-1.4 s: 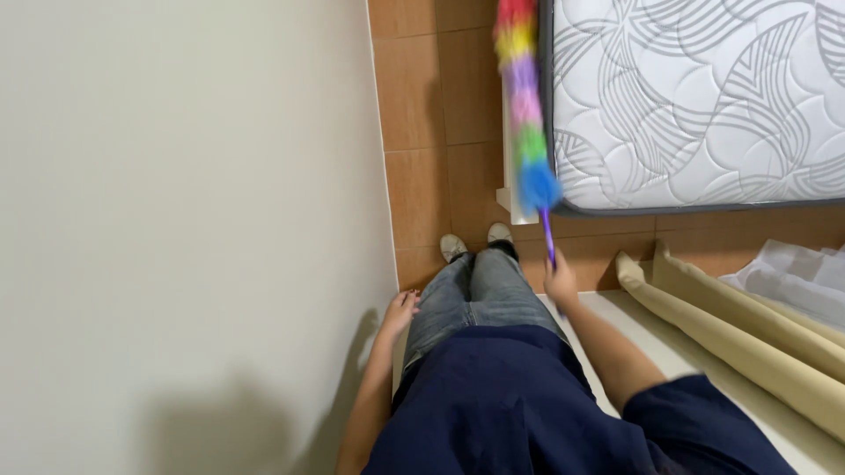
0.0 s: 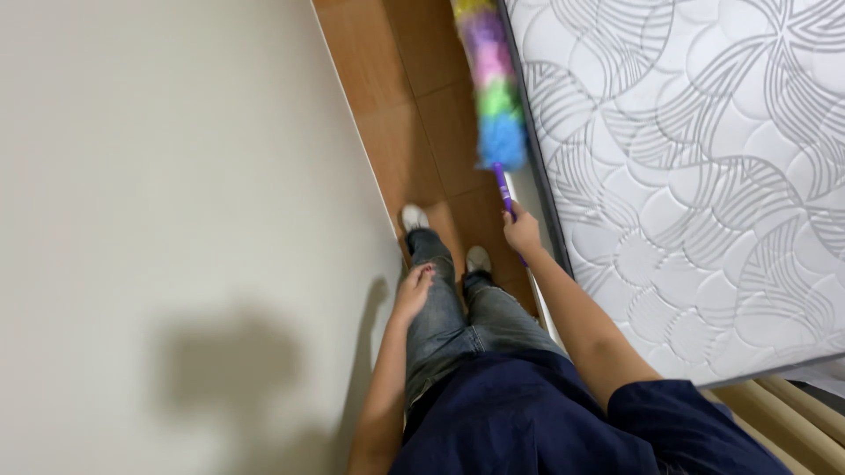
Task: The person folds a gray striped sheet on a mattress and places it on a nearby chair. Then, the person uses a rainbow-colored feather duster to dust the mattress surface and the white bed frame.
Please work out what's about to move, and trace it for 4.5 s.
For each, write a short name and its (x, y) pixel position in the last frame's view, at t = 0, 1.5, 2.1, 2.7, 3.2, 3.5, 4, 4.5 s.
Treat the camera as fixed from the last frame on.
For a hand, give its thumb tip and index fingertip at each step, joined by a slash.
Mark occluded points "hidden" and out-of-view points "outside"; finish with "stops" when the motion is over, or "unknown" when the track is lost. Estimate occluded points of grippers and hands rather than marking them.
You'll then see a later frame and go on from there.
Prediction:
rainbow feather duster: (498, 112) outside outside outside outside outside hidden hidden
left hand: (426, 268)/(430, 261) outside outside outside outside outside outside outside
right hand: (503, 206)/(508, 193) outside outside outside outside outside unknown

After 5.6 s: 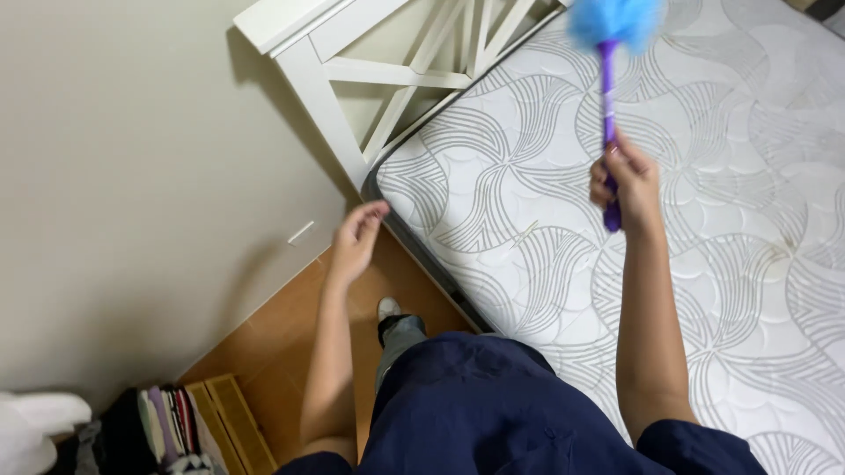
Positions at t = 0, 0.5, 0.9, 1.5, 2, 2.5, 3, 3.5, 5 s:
rainbow feather duster: (613, 16) (577, 9) (420, 69) (434, 66) outside outside outside outside (444, 84)
left hand: (382, 221)/(391, 211) (263, 72)/(272, 60) (292, 21)/outside (295, 11)/outside outside outside outside (383, 20)/outside outside
right hand: (616, 150)/(609, 133) (536, 157)/(542, 134) (389, 207)/(403, 191) (406, 110)/(405, 111) (464, 11)/(469, 9) (457, 30)/(462, 18) outside outside (407, 137)/(421, 122)

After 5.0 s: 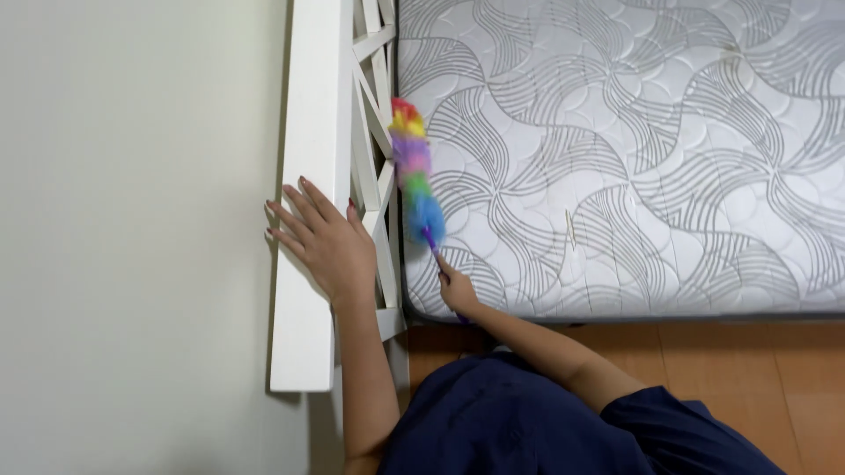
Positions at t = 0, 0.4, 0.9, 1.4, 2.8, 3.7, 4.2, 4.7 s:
rainbow feather duster: (420, 202) (411, 261) (435, 347) (429, 371) outside outside outside outside
left hand: (342, 207)/(295, 181) (349, 325)/(300, 291) (340, 331)/(290, 298) (337, 331)/(303, 295) outside outside outside outside
right hand: (438, 271)/(435, 248) (429, 345)/(430, 312) (440, 379)/(439, 351) (454, 397)/(449, 365) outside outside outside outside

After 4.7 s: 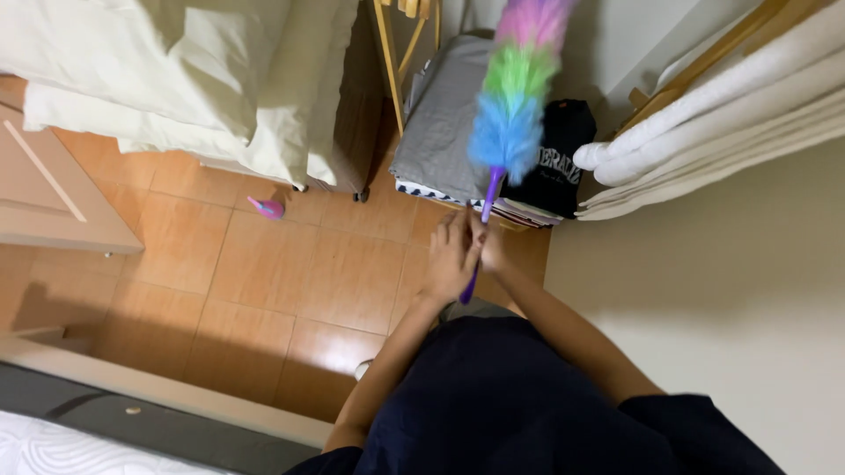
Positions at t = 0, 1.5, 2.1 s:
rainbow feather duster: (512, 112) (341, 154) hidden
left hand: (481, 247)/(464, 215) (209, 356)/(203, 342) (53, 254)/(27, 235)
right hand: (497, 207)/(480, 209) (216, 331)/(218, 330) (43, 228)/(57, 233)

